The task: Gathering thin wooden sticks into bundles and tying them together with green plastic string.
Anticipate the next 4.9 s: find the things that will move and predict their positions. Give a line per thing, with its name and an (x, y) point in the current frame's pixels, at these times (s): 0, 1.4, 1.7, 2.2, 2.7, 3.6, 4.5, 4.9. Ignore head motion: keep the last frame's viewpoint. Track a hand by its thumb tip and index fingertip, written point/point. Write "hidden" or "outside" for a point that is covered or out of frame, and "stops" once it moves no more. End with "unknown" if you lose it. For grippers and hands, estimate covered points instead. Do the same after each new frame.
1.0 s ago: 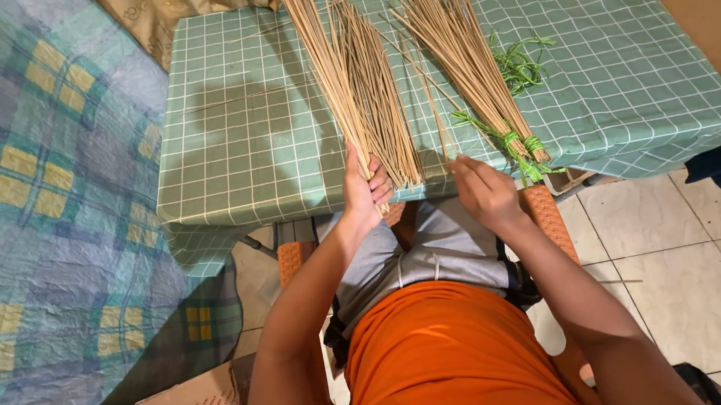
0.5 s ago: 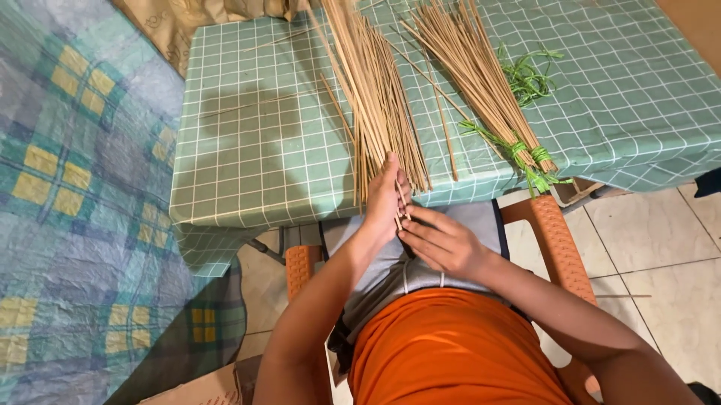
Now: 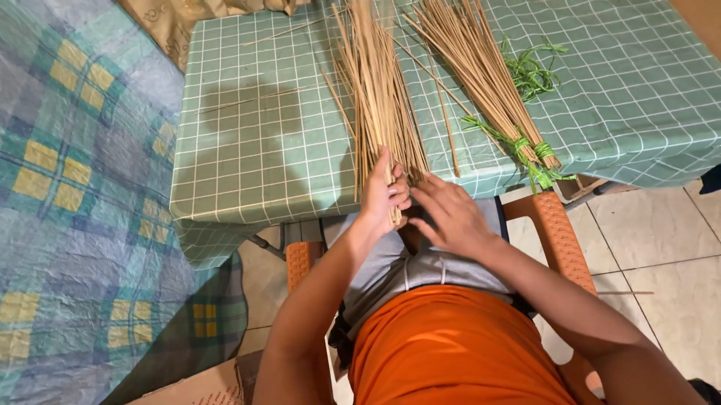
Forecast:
untied bundle of wooden sticks: (374, 99) (360, 92) (362, 95) (373, 97) (365, 95) (348, 94) (370, 95) (360, 97)
single wooden stick: hidden (426, 108) (426, 113) (402, 146) hidden hidden hidden hidden
left hand: (381, 147)/(397, 174) (382, 152)/(385, 173) (388, 153)/(391, 173) (403, 151)/(414, 170) (390, 148)/(409, 176) (364, 148)/(393, 167) (369, 149)/(398, 179) (364, 149)/(393, 176)
right hand: (410, 219)/(416, 193) (455, 172)/(456, 179) (458, 185)/(457, 186) (422, 231)/(421, 230) (414, 229)/(410, 222) (453, 200)/(455, 207) (450, 195)/(453, 172) (455, 195)/(457, 199)

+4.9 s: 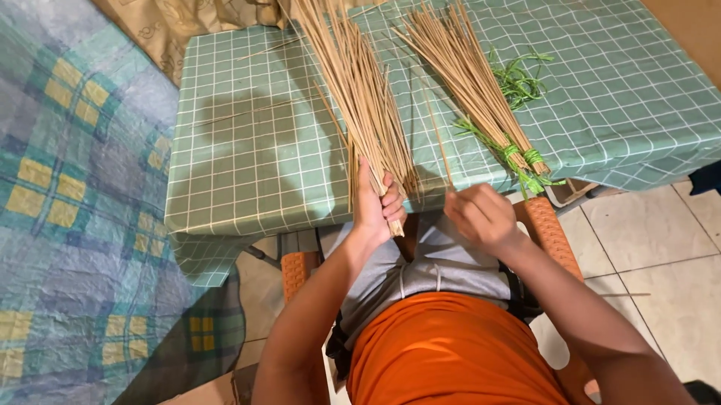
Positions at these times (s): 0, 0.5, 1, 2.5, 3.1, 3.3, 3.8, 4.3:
untied bundle of wooden sticks: (351, 107) (350, 104) (363, 107) (358, 107) (361, 114) (355, 110) (323, 104) (322, 102)
single wooden stick: (436, 133) (381, 174) hidden hidden hidden hidden hidden hidden
long thin wooden stick: (430, 90) (430, 90) (430, 90) (335, 122) hidden hidden hidden hidden
left hand: (357, 158)/(386, 184) (388, 160)/(396, 187) (361, 158)/(394, 190) (391, 158)/(397, 187) (392, 160)/(402, 194) (383, 152)/(395, 185) (357, 145)/(365, 178) (355, 147)/(366, 173)
right hand: (448, 202)/(450, 206) (408, 246)/(410, 246) (430, 202)/(437, 188) (408, 226)/(411, 210) (401, 238)/(408, 210) (399, 240)/(403, 206) (405, 193)/(398, 182) (446, 168)/(449, 167)

